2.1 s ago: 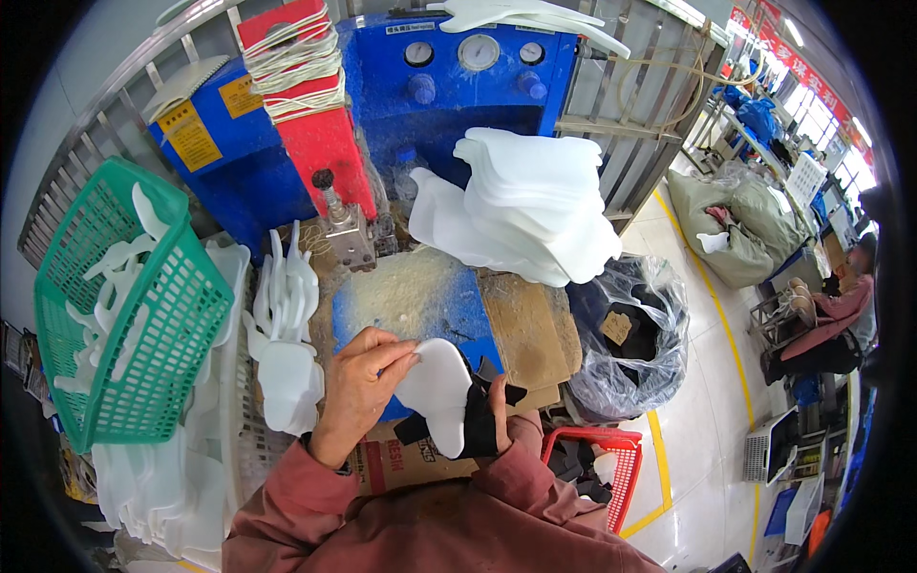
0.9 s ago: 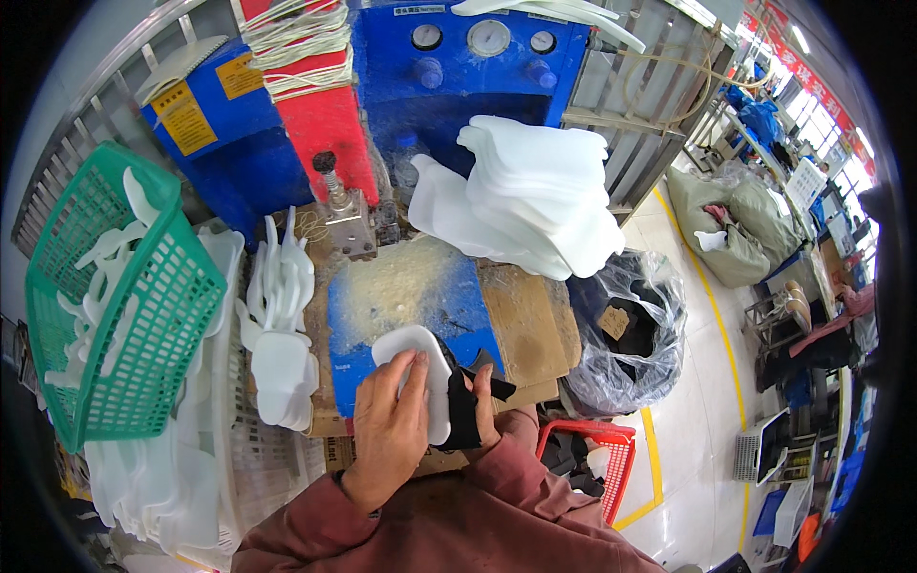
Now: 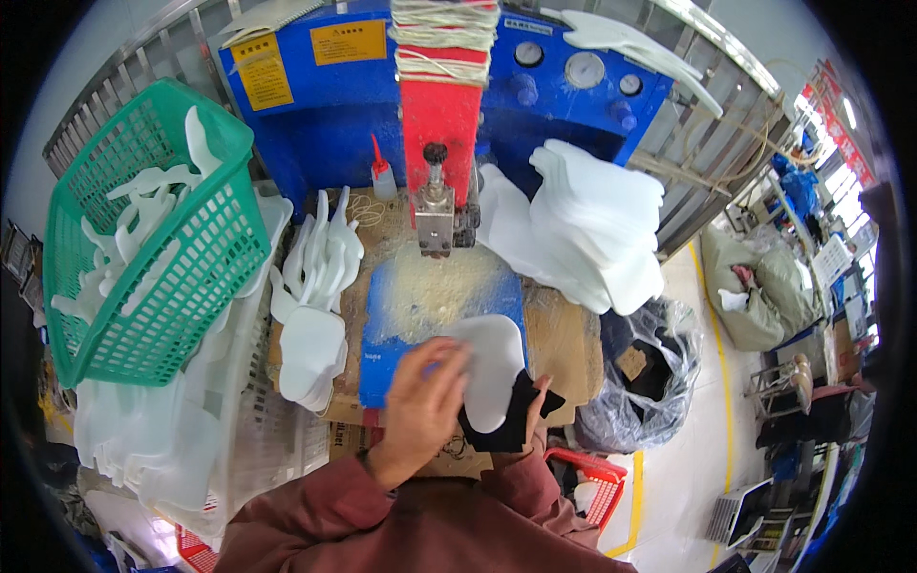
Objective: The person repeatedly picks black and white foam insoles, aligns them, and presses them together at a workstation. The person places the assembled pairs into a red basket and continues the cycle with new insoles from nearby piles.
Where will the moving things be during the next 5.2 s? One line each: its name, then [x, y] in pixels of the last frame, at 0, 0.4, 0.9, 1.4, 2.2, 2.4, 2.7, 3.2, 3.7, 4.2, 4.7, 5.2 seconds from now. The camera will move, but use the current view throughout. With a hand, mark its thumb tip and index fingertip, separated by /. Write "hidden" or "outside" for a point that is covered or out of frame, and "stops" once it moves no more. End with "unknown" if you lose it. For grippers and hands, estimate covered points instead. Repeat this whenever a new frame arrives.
white foam insole piece: [489, 367] [475, 377] [479, 374] [489, 361] [507, 358] [480, 342] [457, 340] [645, 437] [554, 528] hidden hidden hidden
black fabric insole piece: [516, 411] [511, 416] [514, 415] [516, 415] [520, 423] [470, 441] [492, 405] [633, 478] [531, 543] hidden hidden hidden
left hand: [463, 379]/[462, 347] [434, 371]/[426, 368] [438, 364]/[430, 366] [446, 355]/[441, 352] [418, 350]/[401, 308] [497, 348]/[471, 291] [511, 439]/[491, 382] [529, 459]/[538, 395] [486, 428]/[492, 405] [496, 440]/[506, 428] [521, 451]/[528, 440] [521, 446]/[533, 432]
right hand: [550, 374]/[493, 350] [545, 378]/[482, 356] [547, 386]/[497, 368] [553, 367]/[506, 341] [565, 363]/[522, 328] [544, 393]/[488, 345] [507, 377]/[496, 369] [664, 463]/[650, 450] [555, 530]/[548, 534] [632, 383]/[634, 376] [641, 446]/[653, 445] [648, 407]/[677, 399]

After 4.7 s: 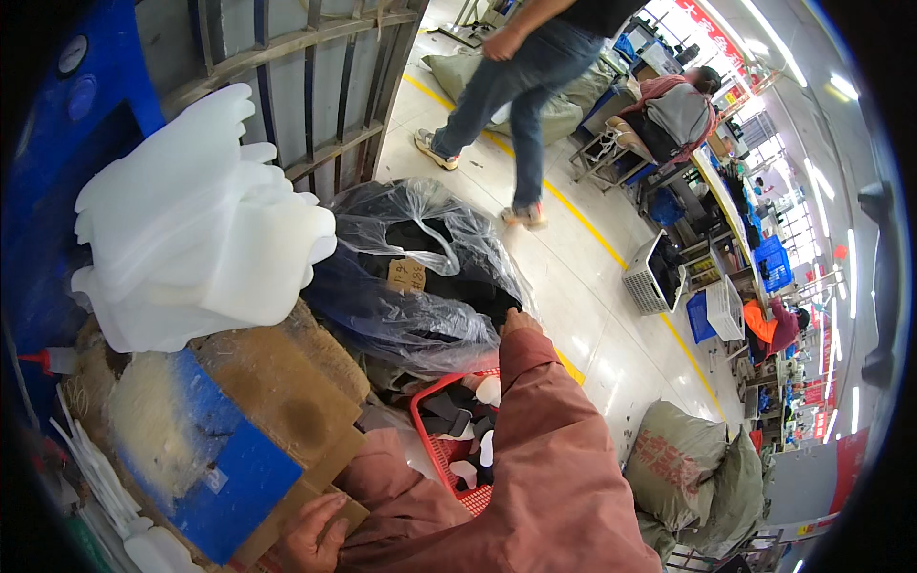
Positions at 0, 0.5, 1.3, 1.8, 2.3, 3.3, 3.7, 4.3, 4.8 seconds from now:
left hand: [342, 520]/[340, 501] [341, 511]/[339, 488] [348, 510]/[344, 486] [353, 532]/[347, 508] [347, 523]/[343, 500] [360, 542]/[354, 520] [359, 540]/[353, 519] [355, 532]/[349, 512] [365, 545]/[360, 523]
right hand: [497, 329]/[511, 317] [471, 291]/[498, 260] [471, 275]/[468, 264] [403, 357]/[393, 347] [464, 282]/[500, 261] [447, 323]/[448, 299] [460, 311]/[482, 286] [487, 298]/[497, 293] [503, 297]/[501, 291]

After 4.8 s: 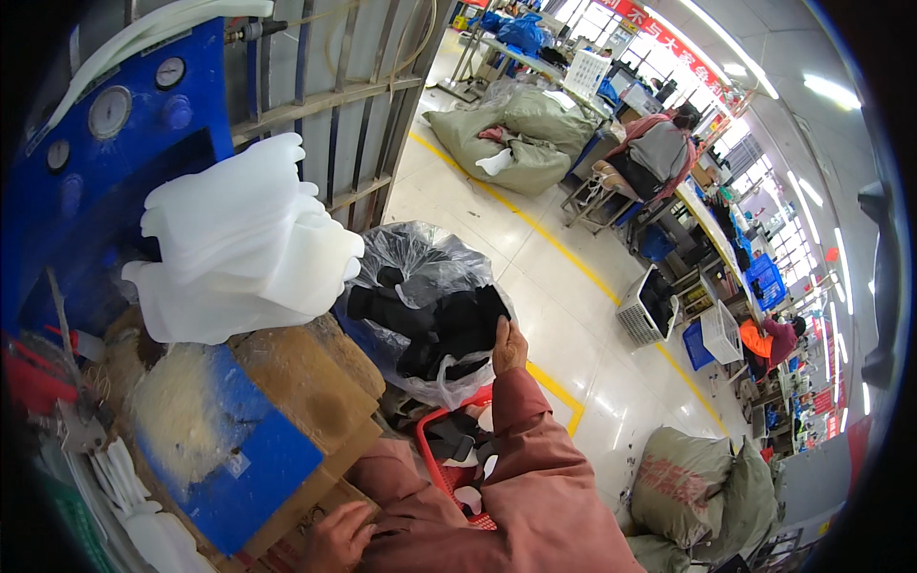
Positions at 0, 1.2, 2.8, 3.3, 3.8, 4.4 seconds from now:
black fabric insole piece: [484, 315] [326, 520] [198, 456] [175, 431] [169, 419] [178, 462]
left hand: [376, 529]/[372, 508] [287, 496]/[279, 466] [262, 513]/[253, 499] [222, 490]/[209, 468] [213, 469]/[205, 452] [236, 521]/[228, 502]
right hand: [498, 320]/[496, 317] [313, 483]/[291, 471] [197, 458]/[165, 414] [191, 368]/[145, 387] [205, 382]/[158, 402] [188, 400]/[149, 427]

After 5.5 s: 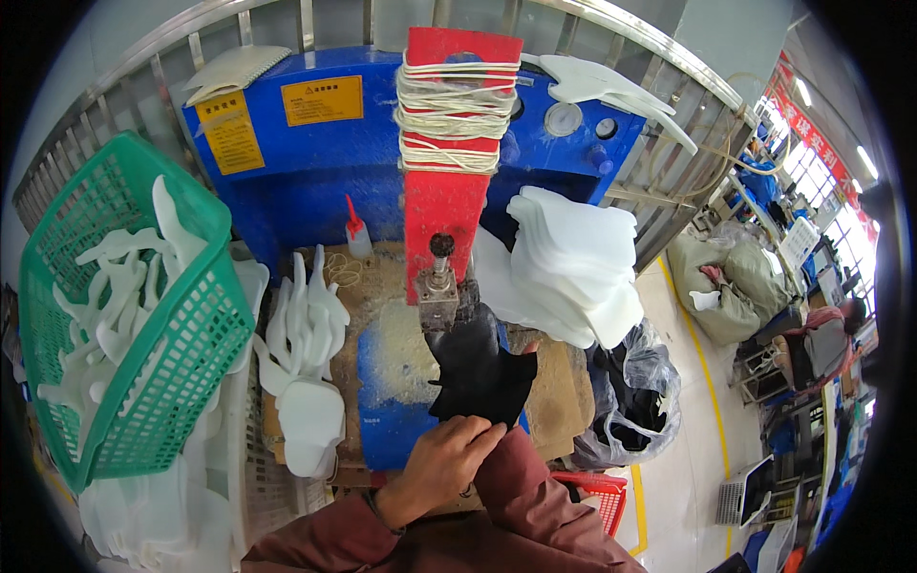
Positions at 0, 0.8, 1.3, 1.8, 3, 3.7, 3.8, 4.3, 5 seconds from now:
black fabric insole piece: [479, 372] [467, 371] [465, 381] [462, 380] [455, 399] [467, 437] [466, 437] [457, 434] [497, 436]
white foam insole piece: [311, 421] [311, 421] [311, 421] [325, 420] [442, 439] [435, 420] [434, 421] [430, 411] [457, 406]
left hand: [483, 446]/[500, 427] [474, 438]/[490, 422] [402, 452]/[402, 429] [318, 409]/[316, 385] [405, 423]/[409, 408] [416, 388]/[415, 376] [414, 387]/[411, 375] [430, 416]/[438, 396] [409, 409]/[402, 395]
right hand: [536, 343]/[474, 316] [504, 338]/[449, 325] [516, 345]/[450, 332] [507, 336]/[446, 329] [494, 394]/[424, 390] [492, 400]/[427, 395] [484, 401]/[426, 397] [474, 411]/[426, 397] [527, 402]/[460, 383]

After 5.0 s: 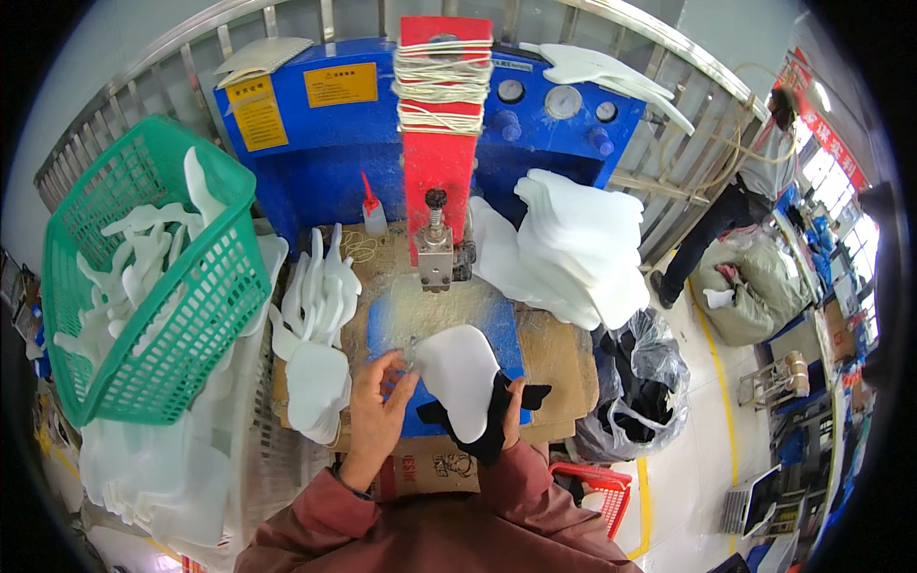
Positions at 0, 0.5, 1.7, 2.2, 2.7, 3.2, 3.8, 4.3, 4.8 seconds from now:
black fabric insole piece: [496, 408] [497, 408] [465, 398] [463, 397] [461, 393] [457, 388] [457, 393] [460, 396] [464, 407]
white foam insole piece: [458, 375] [455, 382] [438, 371] [439, 369] [438, 372] [433, 376] [435, 366] stops
left hand: [411, 374]/[406, 361] [419, 374]/[414, 377] [453, 396]/[443, 376] [453, 393]/[449, 380] [441, 386]/[435, 380] [429, 387]/[423, 382] [442, 392]/[438, 386] [454, 389]/[447, 383] [446, 393]/[455, 368]
right hand: [527, 374]/[463, 354] [530, 377]/[459, 361] [483, 394]/[445, 374] [474, 397]/[448, 371] [476, 385]/[447, 367] [476, 386]/[447, 358] [462, 393]/[439, 373] [464, 394]/[439, 373] [478, 388]/[442, 370]

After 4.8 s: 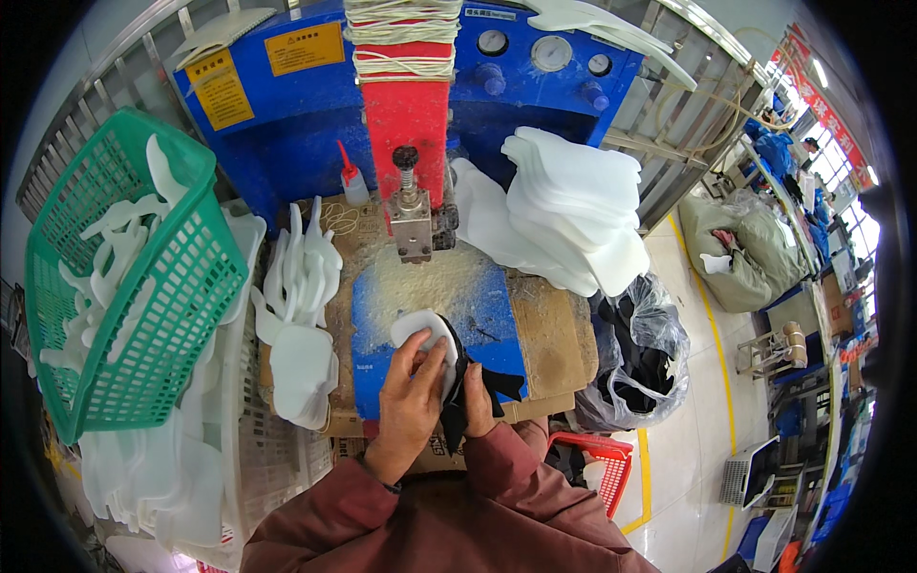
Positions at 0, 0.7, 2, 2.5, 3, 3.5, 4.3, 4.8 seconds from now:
black fabric insole piece: [457, 384] [488, 385] [494, 399] [467, 415] [545, 409] [610, 511] [595, 485] hidden
white foam insole piece: [428, 344] [458, 329] [450, 358] [463, 337] [517, 355] [604, 474] [606, 468] hidden
left hand: [436, 371]/[444, 344] [452, 368]/[458, 332] [413, 358]/[415, 355] [483, 357]/[456, 300] [536, 475]/[528, 412] [545, 482]/[545, 472] [530, 462]/[536, 450] [523, 460]/[528, 446]
right hand: [470, 363]/[432, 345] [512, 338]/[462, 324] [515, 351]/[452, 333] [492, 363]/[443, 345] [569, 382]/[526, 373] [602, 482]/[591, 484] [627, 472]/[623, 474] [613, 361]/[613, 349]

